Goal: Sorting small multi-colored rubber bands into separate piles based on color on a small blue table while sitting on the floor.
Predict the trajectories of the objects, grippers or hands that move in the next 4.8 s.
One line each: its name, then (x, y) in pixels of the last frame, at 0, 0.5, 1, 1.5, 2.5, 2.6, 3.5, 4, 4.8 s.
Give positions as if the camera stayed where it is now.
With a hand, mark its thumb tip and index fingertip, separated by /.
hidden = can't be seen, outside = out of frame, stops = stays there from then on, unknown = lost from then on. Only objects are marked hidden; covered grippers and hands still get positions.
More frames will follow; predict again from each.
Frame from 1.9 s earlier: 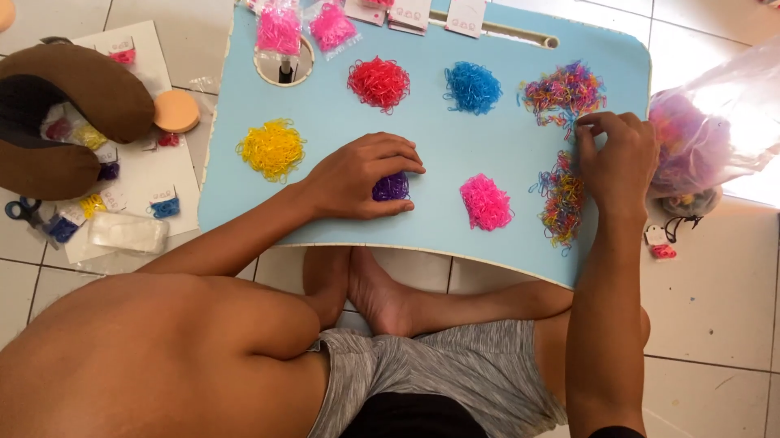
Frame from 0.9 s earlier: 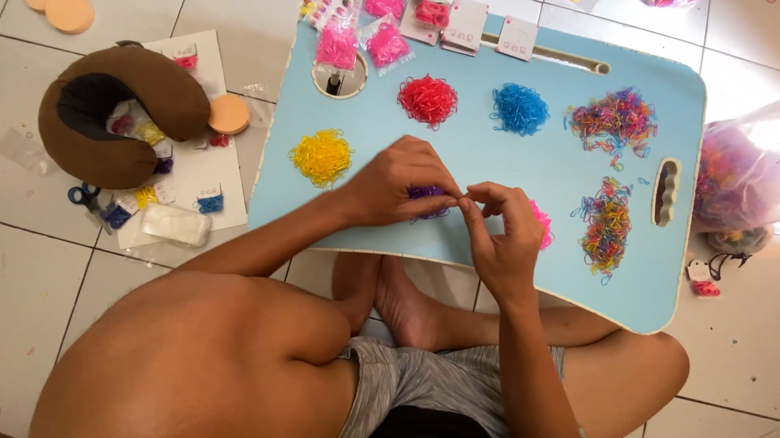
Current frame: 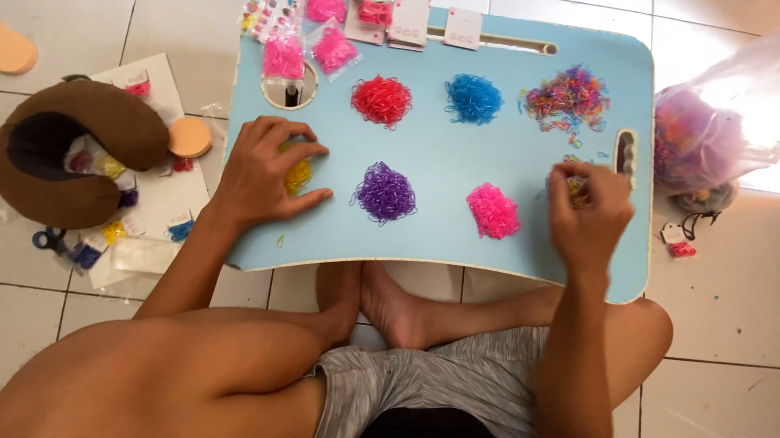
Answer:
red rubber band: hidden hidden hidden (572, 143) (437, 179) (405, 127) hidden hidden hidden
left hand: (327, 188)/(321, 154) (322, 185)/(320, 155) (321, 189)/(320, 160) (330, 183)/(322, 155) (432, 175)/(433, 172) (405, 122)/(406, 119) (416, 162)/(417, 131) (410, 173)/(411, 142) (411, 237)/(412, 212)
right hand: (556, 176)/(562, 170) (575, 148)/(583, 140) (590, 143)/(597, 144) (578, 146)/(583, 148) (462, 196)/(460, 188) (476, 196)/(476, 191) (575, 190)/(575, 180) (544, 188)/(544, 183) (581, 152)/(579, 148)

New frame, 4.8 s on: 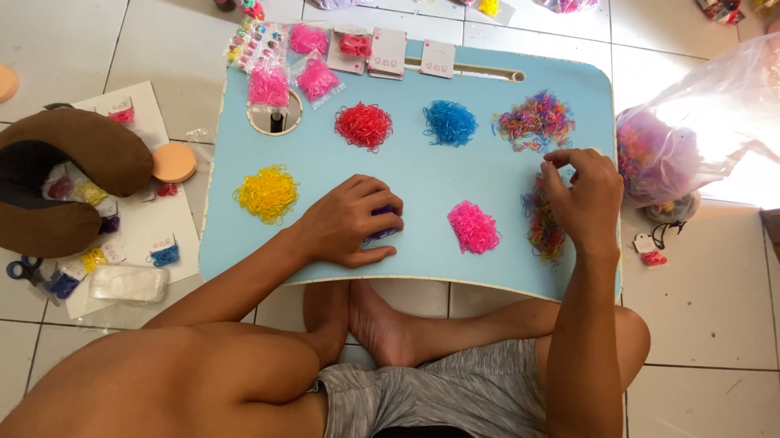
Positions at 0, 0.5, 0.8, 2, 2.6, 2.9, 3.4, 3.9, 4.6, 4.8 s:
pink rubber band: hidden hidden hidden (534, 153) (483, 200) hidden hidden hidden hidden hidden
left hand: (396, 250)/(395, 226) (393, 245)/(402, 211) (393, 245)/(401, 211) (397, 243)/(402, 204) (398, 242)/(403, 192) (377, 220)/(395, 167) (395, 261)/(400, 217) (399, 238)/(404, 201) (395, 213)/(398, 185) (393, 211)/(397, 185)
right hand: (551, 164)/(549, 160) (520, 130)/(521, 120) (522, 126)/(524, 124) (543, 156)/(542, 150) (490, 205)/(486, 201) (446, 233)/(474, 190) (446, 205)/(449, 202) (464, 203)/(471, 192) (573, 144)/(573, 135) (575, 141)/(576, 133)

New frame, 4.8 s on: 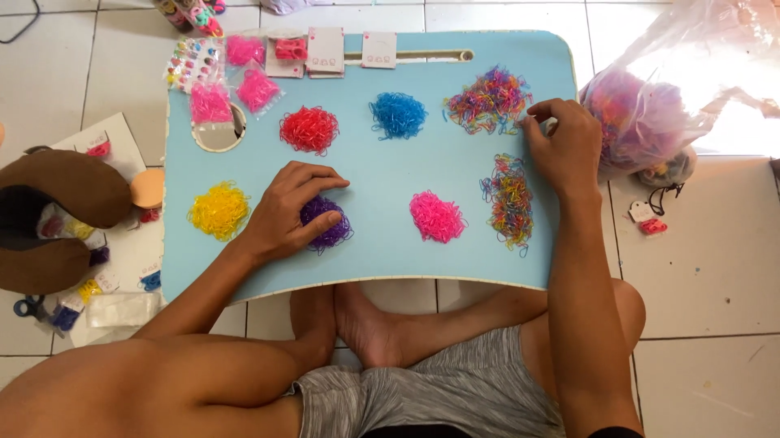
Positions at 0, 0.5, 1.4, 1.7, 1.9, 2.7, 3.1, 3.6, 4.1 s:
purple rubber band: hidden hidden hidden hidden hidden (526, 110) (522, 112) (324, 202) hidden
left hand: (341, 213)/(347, 186) (342, 213)/(347, 187) (342, 215)/(347, 187) (342, 216)/(346, 189) (343, 216)/(347, 189) (341, 215)/(345, 188) (299, 189)/(329, 172) (292, 191)/(322, 168) (346, 248)/(344, 225)
right hand: (532, 120)/(531, 111) (519, 108)/(522, 99) (539, 119)/(537, 106) (526, 115)/(527, 101) (518, 113)/(523, 109) (536, 114)/(529, 111) (527, 118)/(525, 113) (333, 207)/(325, 203) (504, 187)/(499, 182)

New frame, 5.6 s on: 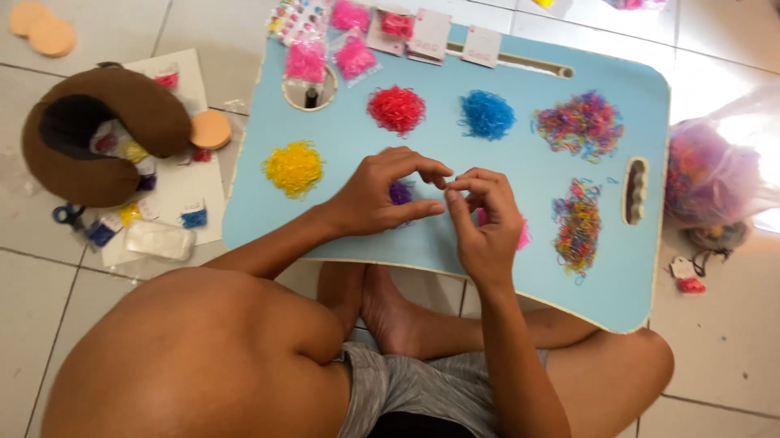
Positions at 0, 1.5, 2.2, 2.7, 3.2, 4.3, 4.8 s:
red rubber band: hidden hidden (572, 190) (583, 183) (522, 214) (393, 103) hidden
left hand: (443, 208)/(448, 175) (341, 182)/(335, 172) (359, 167)/(352, 146) (440, 194)/(440, 162) (473, 218)/(484, 189) (385, 101)/(383, 99) (417, 213)/(420, 176)
right hand: (451, 188)/(450, 185) (598, 214)/(597, 209) (582, 194)/(582, 195) (596, 189)/(589, 183) (525, 211)/(539, 201) (568, 216)/(579, 204) (590, 190)/(584, 180)

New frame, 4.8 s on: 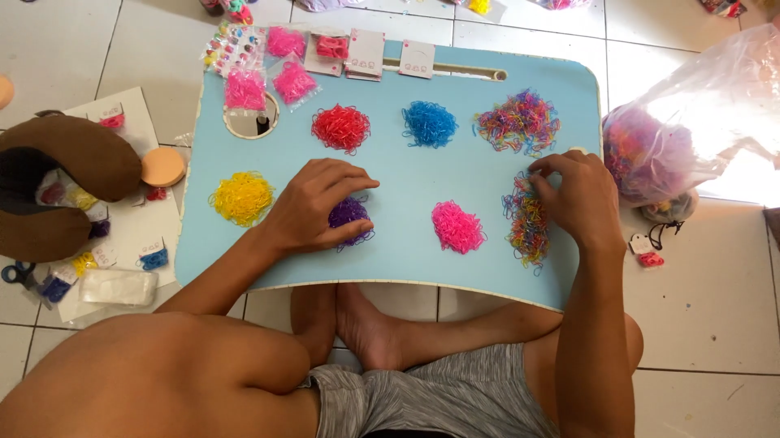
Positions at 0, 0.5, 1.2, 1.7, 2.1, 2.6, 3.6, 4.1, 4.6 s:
blue rubber band: hidden (537, 170) (453, 141) hidden hidden hidden hidden hidden hidden
pink rubber band: hidden hidden hidden hidden hidden hidden (529, 138) (525, 149) (472, 180)
left hand: (373, 223)/(373, 186) (371, 216)/(371, 187) (373, 220)/(371, 191) (376, 219)/(372, 187) (375, 218)/(371, 187) (373, 260)/(378, 212) (375, 219)/(374, 190) stops
right hand: (542, 179)/(535, 170) (546, 175)/(542, 171) (459, 144)/(458, 139) (405, 138)/(423, 91) (411, 121)/(412, 108) (471, 93)/(455, 80) (532, 142)/(536, 137) (530, 152)/(529, 150) (478, 185)/(475, 177)

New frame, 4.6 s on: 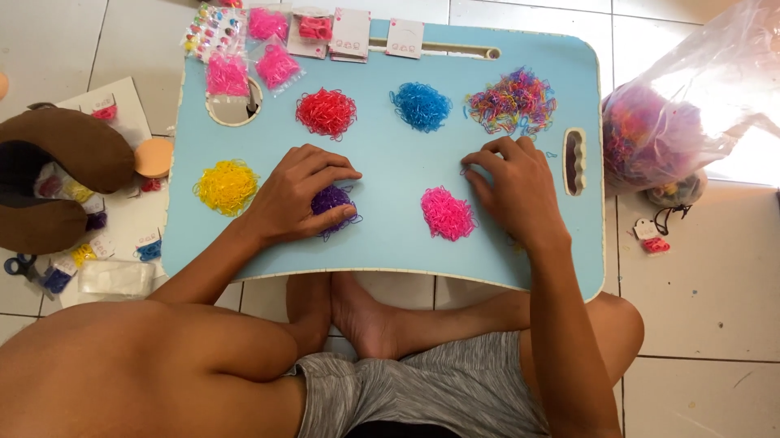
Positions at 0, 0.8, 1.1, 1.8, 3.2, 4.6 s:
right hand: (469, 172)/(466, 163) (555, 129)/(551, 130) (556, 135)/(549, 129) (561, 144)/(543, 135) (546, 141)/(535, 135) (544, 135)/(539, 127)

